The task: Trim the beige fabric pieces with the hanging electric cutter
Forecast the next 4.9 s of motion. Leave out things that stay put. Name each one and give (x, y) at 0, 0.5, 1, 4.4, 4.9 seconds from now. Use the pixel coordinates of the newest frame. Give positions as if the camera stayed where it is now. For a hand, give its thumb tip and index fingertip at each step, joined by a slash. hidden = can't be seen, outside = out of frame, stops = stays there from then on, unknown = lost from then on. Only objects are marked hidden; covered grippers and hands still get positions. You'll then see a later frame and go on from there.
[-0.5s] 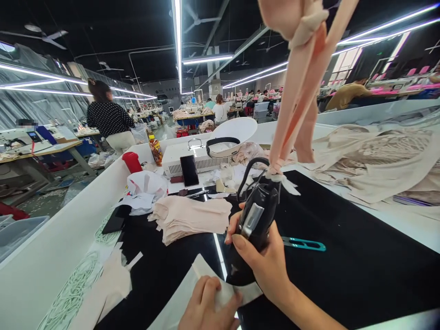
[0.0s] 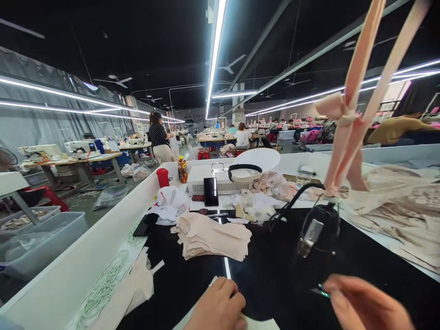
beige fabric piece: (230, 323) (225, 271) (215, 229) (216, 237) (216, 237)
beige fabric piece: hidden hidden hidden (235, 325) outside
left hand: (242, 313)/(238, 310) (226, 242)/(232, 237) (195, 203)/(192, 202) outside/(233, 301) outside
right hand: (328, 285)/(335, 283) (224, 288)/(220, 268) (234, 221)/(233, 220) unknown

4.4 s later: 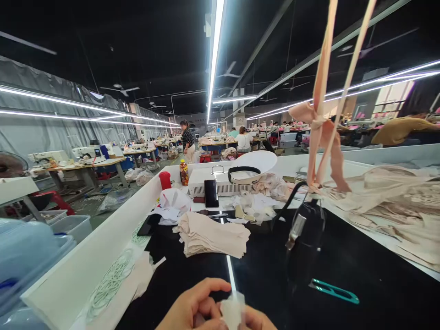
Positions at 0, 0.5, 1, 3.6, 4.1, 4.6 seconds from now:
black electric cutter: (305, 231) (305, 231) (305, 231) hidden hidden (281, 255)
beige fabric piece: (232, 313) (215, 323) (193, 318) (197, 299) stops
left hand: (232, 329)/(231, 294) outside/(194, 324) outside/(229, 328) (224, 328)/(226, 304) unknown

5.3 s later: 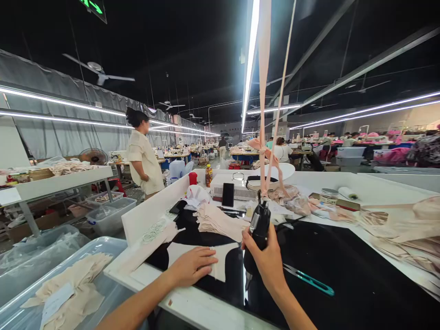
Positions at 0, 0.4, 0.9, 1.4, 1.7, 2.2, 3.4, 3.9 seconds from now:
black electric cutter: (257, 234) (260, 239) (255, 240) (250, 236) (250, 234) (248, 230) (247, 235) (249, 237)
left hand: (212, 270)/(219, 262) (211, 269)/(219, 262) (211, 268)/(219, 262) (218, 273)/(224, 263) (222, 273)/(226, 265) (216, 272)/(226, 267) (214, 274)/(226, 269) (222, 285)/(231, 284)
right hand: (243, 229)/(251, 224) (245, 235)/(253, 229) (238, 233)/(247, 226) (233, 230)/(246, 230) (233, 226)/(248, 229) (235, 221)/(248, 224) (230, 231)/(244, 227) (232, 232)/(247, 228)

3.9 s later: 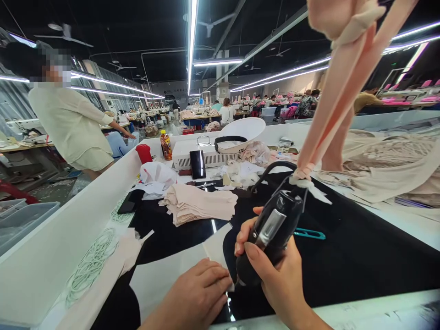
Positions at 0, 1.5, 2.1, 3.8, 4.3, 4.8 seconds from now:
black electric cutter: (270, 235) (273, 228) (270, 232) (276, 201) (274, 198) (267, 200)
beige fabric piece: (182, 277) (181, 277) (181, 275) (187, 273) (202, 270) (197, 269)
left hand: (227, 295)/(236, 285) (225, 295)/(234, 282) (226, 294)/(234, 283) (229, 281)/(235, 274) (238, 273)/(237, 258) (238, 272)/(238, 259)
right hand: (243, 237)/(255, 217) (247, 231)/(258, 211) (241, 231)/(255, 213) (254, 199)/(261, 193) (252, 201)/(260, 200) (247, 204)/(256, 202)

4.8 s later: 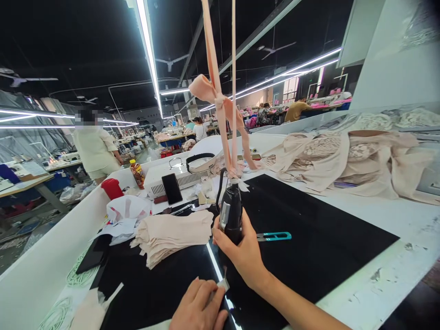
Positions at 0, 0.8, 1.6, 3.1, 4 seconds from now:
black electric cutter: (230, 218) (233, 222) (239, 224) (237, 221) (233, 232)
beige fabric piece: (179, 320) (175, 324) outside outside outside
left hand: (224, 306)/(223, 289) (221, 307)/(224, 291) (206, 312)/(220, 305) (211, 312)/(222, 303) (211, 316)/(222, 309)
right hand: (212, 227)/(221, 222) (216, 230)/(221, 221) (218, 233)/(226, 222) (215, 229)/(223, 225) (213, 240)/(220, 231)

